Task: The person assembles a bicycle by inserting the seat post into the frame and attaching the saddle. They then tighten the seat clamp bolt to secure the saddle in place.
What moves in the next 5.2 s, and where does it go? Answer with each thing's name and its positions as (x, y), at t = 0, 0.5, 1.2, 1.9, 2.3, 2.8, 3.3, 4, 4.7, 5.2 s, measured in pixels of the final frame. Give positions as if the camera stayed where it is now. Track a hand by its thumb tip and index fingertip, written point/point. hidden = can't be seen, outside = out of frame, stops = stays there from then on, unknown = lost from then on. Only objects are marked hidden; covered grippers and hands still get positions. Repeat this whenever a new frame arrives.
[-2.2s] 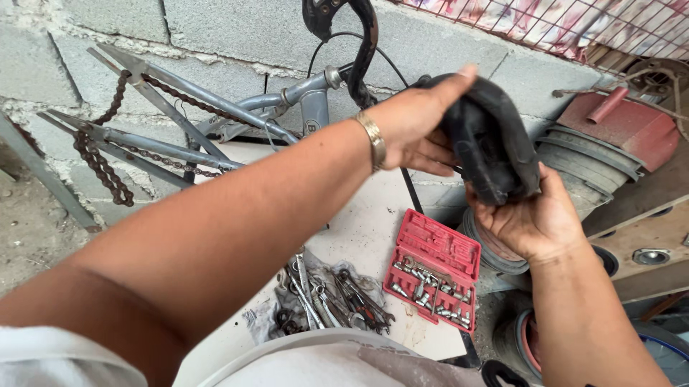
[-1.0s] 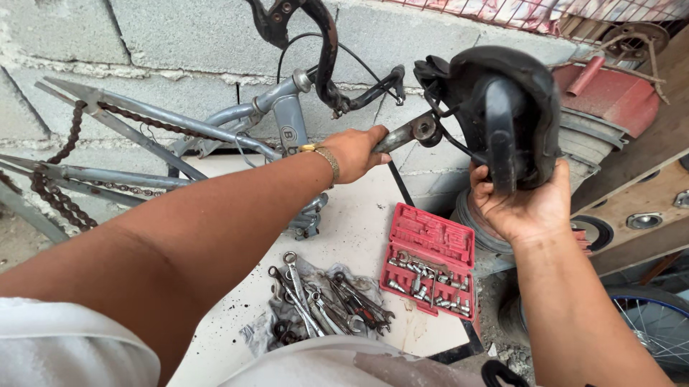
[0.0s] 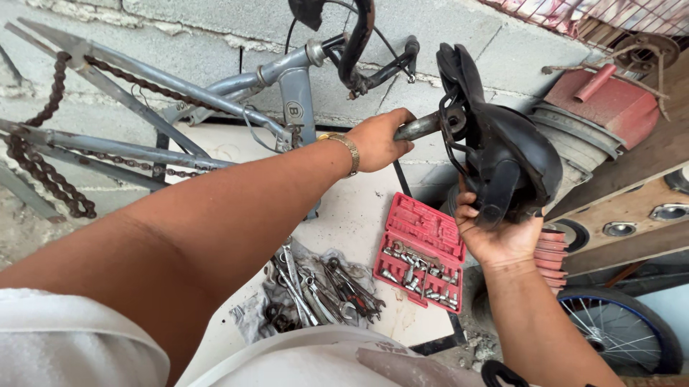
black bicycle saddle: (502, 145) (507, 142) (514, 136) (489, 139) (484, 140) (490, 139) (488, 133) (492, 140) (490, 145) (457, 136)
metal seat post: (415, 129) (418, 126) (419, 127) (416, 125) (416, 124) (420, 121) (419, 127) (425, 130) (430, 131) (404, 127)
left hand: (411, 147)/(411, 125) (418, 141)/(418, 125) (417, 143)/(418, 125) (412, 141)/(416, 124) (430, 123)/(422, 127) (424, 126)/(421, 120) (422, 132)/(419, 125) (433, 116)/(419, 131) (447, 119)/(424, 132) (410, 118)/(413, 121)
right hand: (536, 178)/(482, 159) (524, 179)/(463, 165) (522, 179)/(468, 166) (530, 174)/(480, 163) (523, 168)/(466, 164) (525, 166)/(472, 160) (521, 163)/(476, 153) (515, 170)/(472, 161) (509, 177)/(474, 170) (508, 161)/(470, 151)

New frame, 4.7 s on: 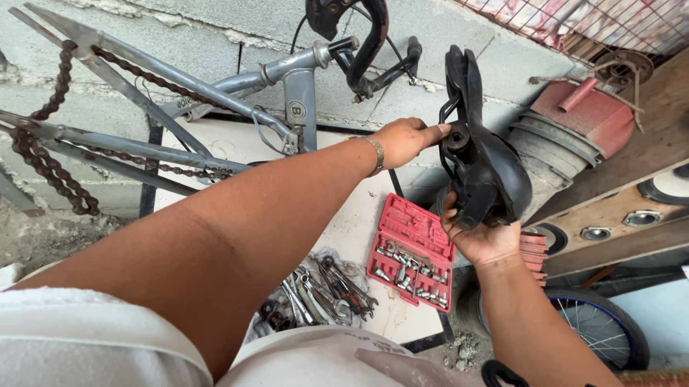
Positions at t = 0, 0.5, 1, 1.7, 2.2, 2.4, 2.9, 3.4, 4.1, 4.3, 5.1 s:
black bicycle saddle: (487, 154) (456, 143) (459, 138) (473, 125) (518, 115) (554, 115) (506, 192) (398, 250) (217, 311) (199, 312) (211, 302)
metal seat post: (431, 138) (403, 133) hidden hidden hidden (504, 96) (463, 179) (328, 285) outside outside (155, 284)
left hand: (448, 127)/(423, 138) (411, 124)/(412, 127) (422, 112)/(412, 132) (431, 110)/(425, 116) (482, 80)/(456, 102) (507, 79)/(484, 95) (458, 172)/(453, 170) (366, 242)/(352, 270) (168, 325)/(167, 362) (158, 332)/(159, 358) (174, 282)/(172, 304)
right hand: (503, 184)/(470, 177) (504, 169)/(468, 159) (502, 170)/(469, 155) (534, 151)/(499, 138) (566, 150)/(533, 133) (591, 143)/(560, 130) (534, 211)/(492, 200) (418, 256)/(385, 266) (275, 291)/(234, 333) (242, 312)/(222, 335) (270, 305)/(248, 325)

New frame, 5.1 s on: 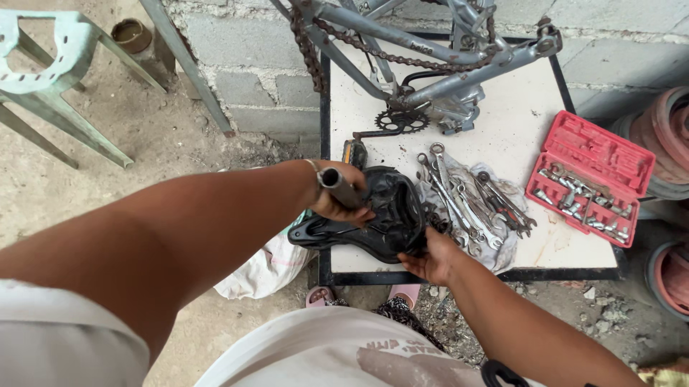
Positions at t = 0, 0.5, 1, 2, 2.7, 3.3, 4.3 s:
black bicycle saddle: (375, 218) (374, 209) (373, 207) (346, 208) (371, 228) (349, 217) (353, 217)
metal seat post: (344, 191) (324, 203) (327, 206) (324, 217) (340, 184) (368, 182) (383, 194)
left hand: (360, 190)/(355, 211) (349, 194)/(361, 203) (344, 198)/(352, 207) (331, 205)/(338, 219) (336, 190)/(354, 201) (346, 234)/(345, 227) (358, 238)/(349, 232)
right hand: (426, 227)/(405, 242) (416, 232)/(418, 228) (408, 216)/(422, 210) (364, 173)/(357, 162) (367, 187)/(338, 180) (377, 186)/(357, 174) (392, 198)/(374, 187)

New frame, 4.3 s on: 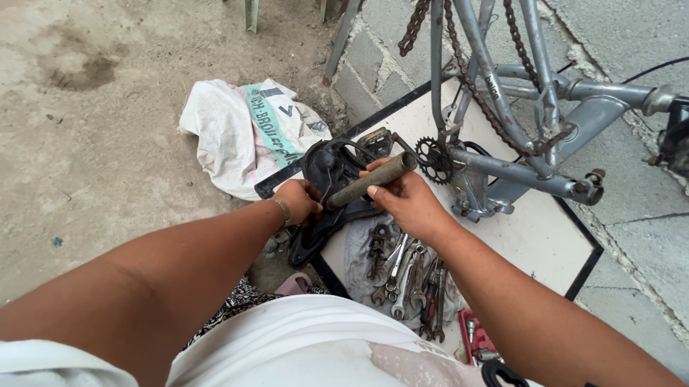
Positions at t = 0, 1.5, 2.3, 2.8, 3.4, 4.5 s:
black bicycle saddle: (334, 193) (341, 185) (344, 180) (353, 188) stops
metal seat post: (370, 181) (360, 210) (358, 199) (335, 184) (329, 181) (327, 174)
left hand: (319, 208)/(319, 200) (321, 204)/(325, 191) (341, 225)/(339, 175) (344, 215)/(331, 203) (343, 211)/(340, 193) (340, 211)/(335, 198)
right hand: (372, 189)/(370, 171) (355, 226)/(357, 200) (350, 216)/(352, 185) (408, 205)/(410, 189) (427, 252)/(423, 242) (377, 256)/(389, 247)

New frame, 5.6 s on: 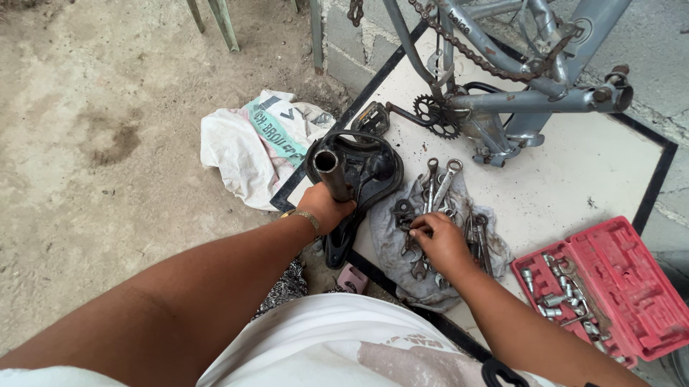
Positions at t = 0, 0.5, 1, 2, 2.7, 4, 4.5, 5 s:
black bicycle saddle: (356, 182) (354, 181) (352, 182) (325, 168) outside (461, 15) (464, 15) (475, 26)
metal seat post: (334, 176) (333, 175) (333, 172) (316, 62) outside outside outside outside
seat clamp bolt: (410, 239) (391, 238) (386, 233) (379, 228) hidden hidden hidden hidden
left hand: (353, 206)/(345, 198) (353, 206)/(346, 199) (351, 207)/(343, 201) (331, 154)/(330, 145) outside outside outside outside
right hand: (414, 233)/(415, 226) (393, 224)/(401, 220) (394, 224)/(400, 216) (390, 221)/(388, 217) (512, 20)/(522, 3) (496, 41)/(536, 13) (506, 48)/(563, 27) (450, 234)/(451, 232)

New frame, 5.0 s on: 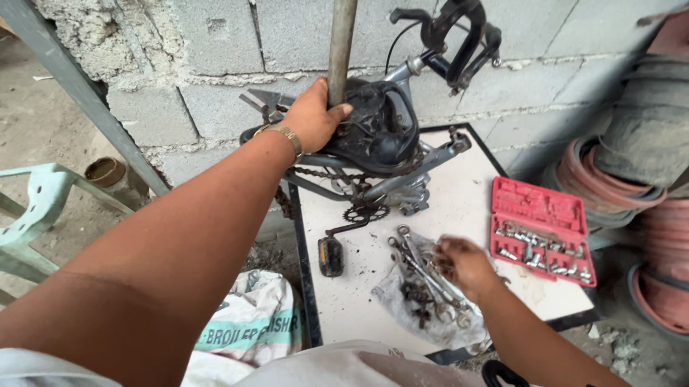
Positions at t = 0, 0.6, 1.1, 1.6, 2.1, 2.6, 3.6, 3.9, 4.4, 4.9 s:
black bicycle saddle: (368, 127) (365, 126) (370, 127) (373, 129) (360, 127) (347, 129) (342, 129) (339, 131) (339, 133) (336, 139)
metal seat post: (341, 48) (339, 50) (347, 51) (356, 48) (345, 36) (329, 30) (331, 31) (336, 29) (329, 43) (337, 52)
seat clamp bolt: hidden (418, 300) (426, 290) (424, 234) (387, 139) (363, 125) (360, 127) (355, 127) (352, 133) (356, 140)
left hand: (348, 108)/(332, 96) (347, 106)/(329, 95) (351, 108)/(346, 99) (354, 109)/(356, 100) (353, 94)/(345, 83) (344, 84)/(333, 77) (343, 82)/(349, 79) (349, 87)/(354, 80) (346, 92)/(351, 83) (349, 98)/(355, 82)
right hand: (444, 245)/(440, 242) (413, 309)/(422, 297) (434, 272)/(432, 268) (438, 231)/(429, 225) (405, 142)/(416, 132) (370, 134)/(379, 122) (351, 140)/(366, 128) (339, 140)/(360, 126) (351, 149)/(356, 124) (356, 158)/(360, 132)

